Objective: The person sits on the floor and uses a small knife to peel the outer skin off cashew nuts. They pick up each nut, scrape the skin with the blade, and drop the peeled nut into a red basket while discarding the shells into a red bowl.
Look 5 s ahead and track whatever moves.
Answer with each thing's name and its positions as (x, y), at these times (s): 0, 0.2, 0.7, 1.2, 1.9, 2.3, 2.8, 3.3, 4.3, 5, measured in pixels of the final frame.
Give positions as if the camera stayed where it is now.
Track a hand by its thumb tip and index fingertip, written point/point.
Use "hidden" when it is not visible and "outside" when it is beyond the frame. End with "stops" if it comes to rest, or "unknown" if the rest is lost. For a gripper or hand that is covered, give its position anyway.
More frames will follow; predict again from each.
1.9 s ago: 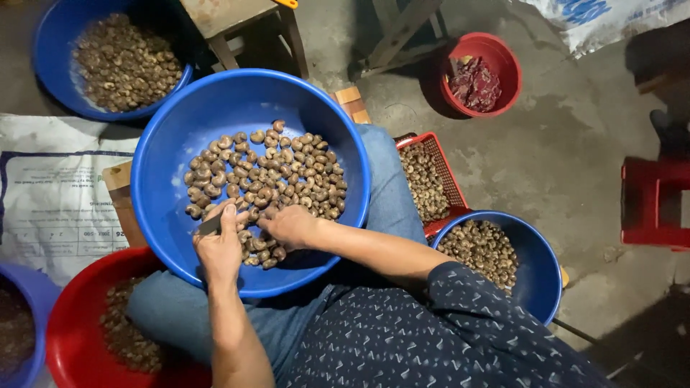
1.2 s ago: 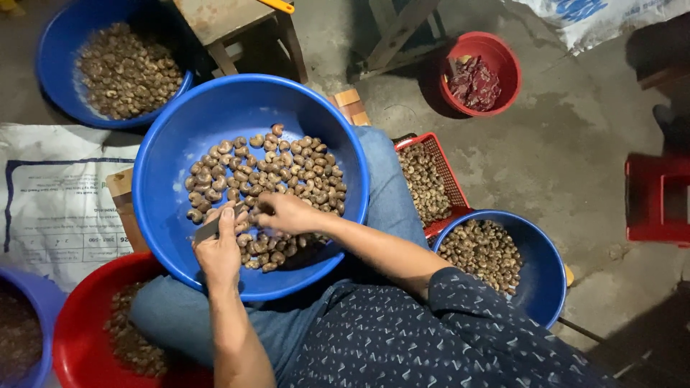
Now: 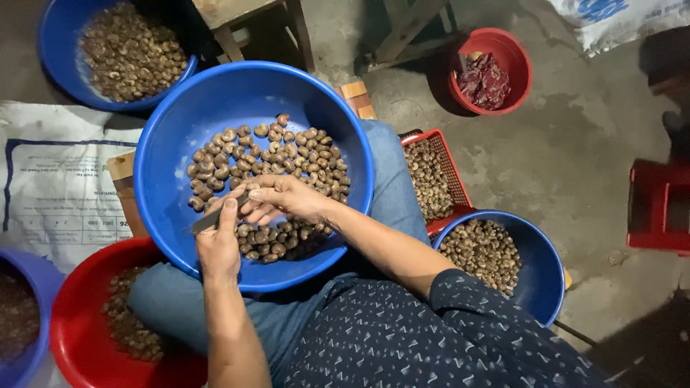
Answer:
small gray knife: (218, 214) (217, 214) (216, 215) (220, 214) (220, 216) (221, 215) (219, 215) (205, 213) (197, 212) (223, 213)
brown cashew nut: (247, 193) (247, 193) (246, 195) (250, 194) (249, 195) (250, 196) (261, 189) hidden hidden hidden
left hand: (229, 201)/(237, 191) (224, 205)/(232, 198) (224, 203)/(233, 193) (234, 199)/(239, 191) (232, 201)/(239, 193) (233, 198)/(242, 191) (234, 199)/(244, 191) (213, 200)/(221, 190) (207, 192)/(213, 188) (234, 193)/(241, 183)
right hand: (255, 191)/(243, 183) (255, 192)/(244, 186) (253, 196)/(243, 187) (257, 195)/(246, 183) (258, 199)/(250, 184) (256, 205)/(251, 186) (267, 198)/(262, 184) (409, 138)/(411, 130) (265, 210)/(254, 208) (259, 187)/(248, 174)

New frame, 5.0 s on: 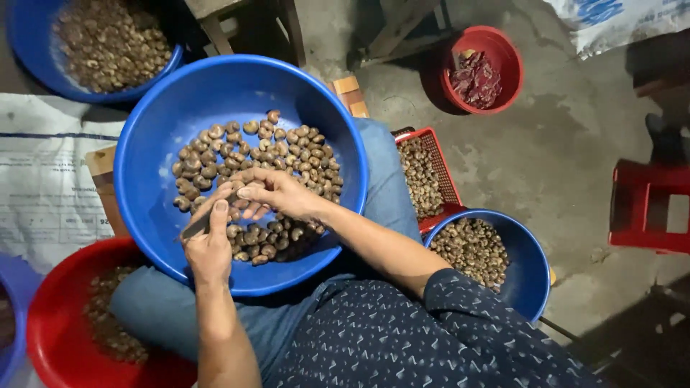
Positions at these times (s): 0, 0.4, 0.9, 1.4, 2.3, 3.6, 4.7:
right hand: (245, 192)/(233, 178) (245, 193)/(235, 177) (241, 208)/(235, 184) (240, 211)/(235, 182) (244, 206)/(234, 179) (244, 207)/(238, 181) (252, 189)/(233, 189)

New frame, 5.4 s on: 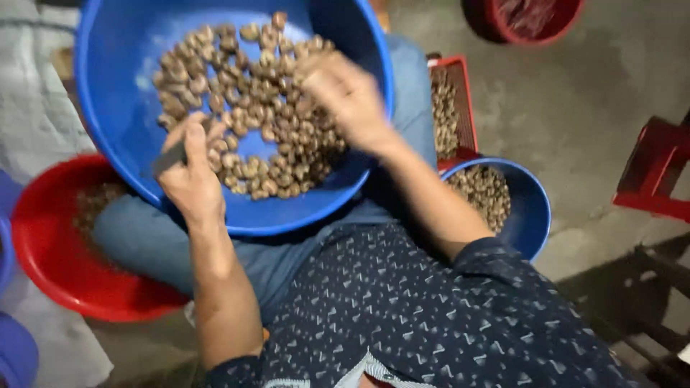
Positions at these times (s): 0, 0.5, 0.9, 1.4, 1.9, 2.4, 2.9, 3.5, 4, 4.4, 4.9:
left hand: (196, 131)/(200, 120) (188, 131)/(191, 119) (182, 131)/(183, 116) (193, 129)/(197, 119) (188, 133)/(196, 123) (201, 136)/(205, 125) (195, 136)/(200, 124) (204, 134)/(209, 124) (201, 135)/(206, 124) (200, 136)/(204, 123) (196, 138)/(202, 127)
right hand: (309, 82)/(299, 75) (456, 96)/(461, 84) (299, 103)/(277, 85) (245, 136)/(234, 132) (233, 130)/(240, 122) (235, 131)/(228, 107) (233, 139)/(228, 114) (234, 140)/(230, 114) (234, 145)/(233, 121) (235, 144)/(238, 123) (232, 140)/(240, 135)

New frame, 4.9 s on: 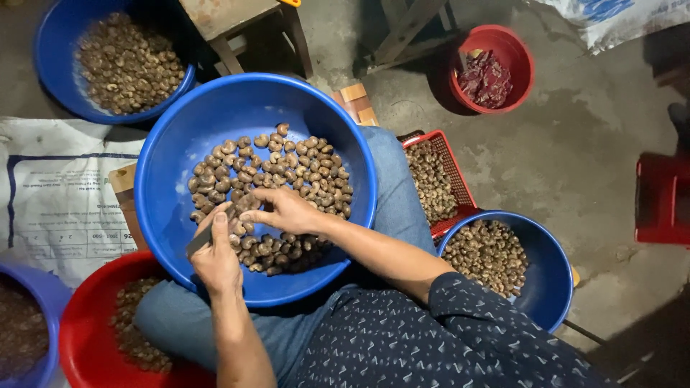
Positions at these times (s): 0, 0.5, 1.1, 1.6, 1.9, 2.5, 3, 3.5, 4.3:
small gray knife: (211, 232) (218, 228) (216, 230) (200, 229) (198, 230) (194, 233) (199, 230) (213, 226) (215, 223)
left hand: (218, 217)/(223, 208) (230, 213)/(232, 201) (225, 211)/(229, 203) (205, 217)/(207, 205) (205, 216)/(210, 204) (201, 220)/(203, 208) (207, 220)/(205, 206) (224, 213)/(228, 201) (225, 213)/(229, 200)
right hand: (245, 215)/(251, 211) (251, 201)/(243, 197) (252, 200)/(246, 201) (398, 135)/(400, 122) (433, 164)/(438, 153) (263, 221)/(245, 214) (258, 210)/(248, 204) (254, 194)/(244, 181) (251, 207)/(247, 188)

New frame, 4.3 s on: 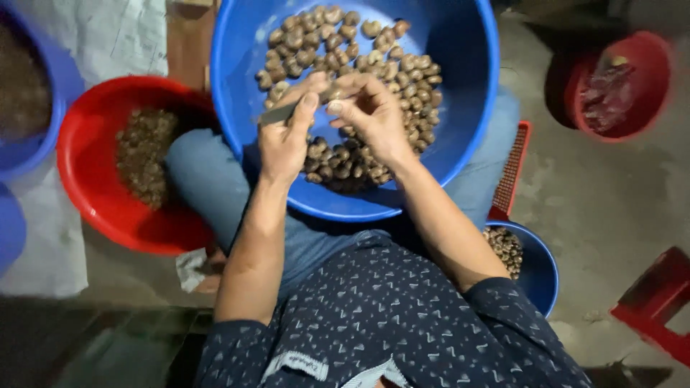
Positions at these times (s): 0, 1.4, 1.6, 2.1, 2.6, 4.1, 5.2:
small gray knife: (295, 106) (295, 117) (291, 115) (290, 113) (290, 113) (274, 95) (301, 116)
left hand: (313, 100)/(322, 87) (318, 105)/(325, 99) (309, 101)/(317, 92) (307, 100)/(316, 90) (310, 102)/(317, 91) (284, 85)/(301, 77) (319, 102)/(330, 97)
right hand: (335, 108)/(341, 84) (330, 115)/(338, 93) (330, 115)/(337, 93) (331, 113)/(326, 107) (338, 105)/(324, 106) (358, 127)/(348, 113) (349, 103)/(340, 94)

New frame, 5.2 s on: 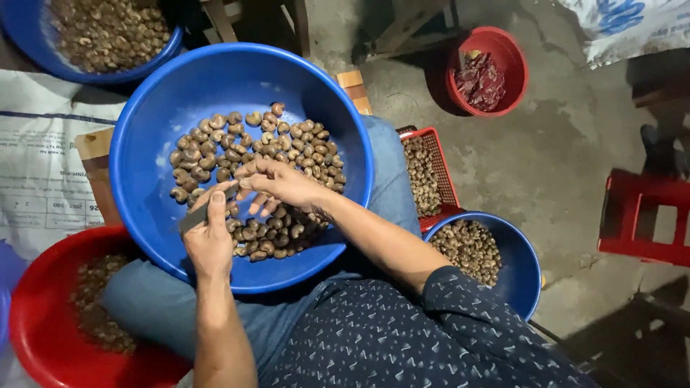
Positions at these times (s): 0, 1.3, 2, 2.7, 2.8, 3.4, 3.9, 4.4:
left hand: (216, 193)/(227, 185) (212, 197)/(221, 187) (209, 194)/(220, 183) (210, 189)/(218, 177) (219, 189)/(226, 179) (213, 188)/(216, 176) (220, 189)/(226, 177) (231, 190)/(236, 182)

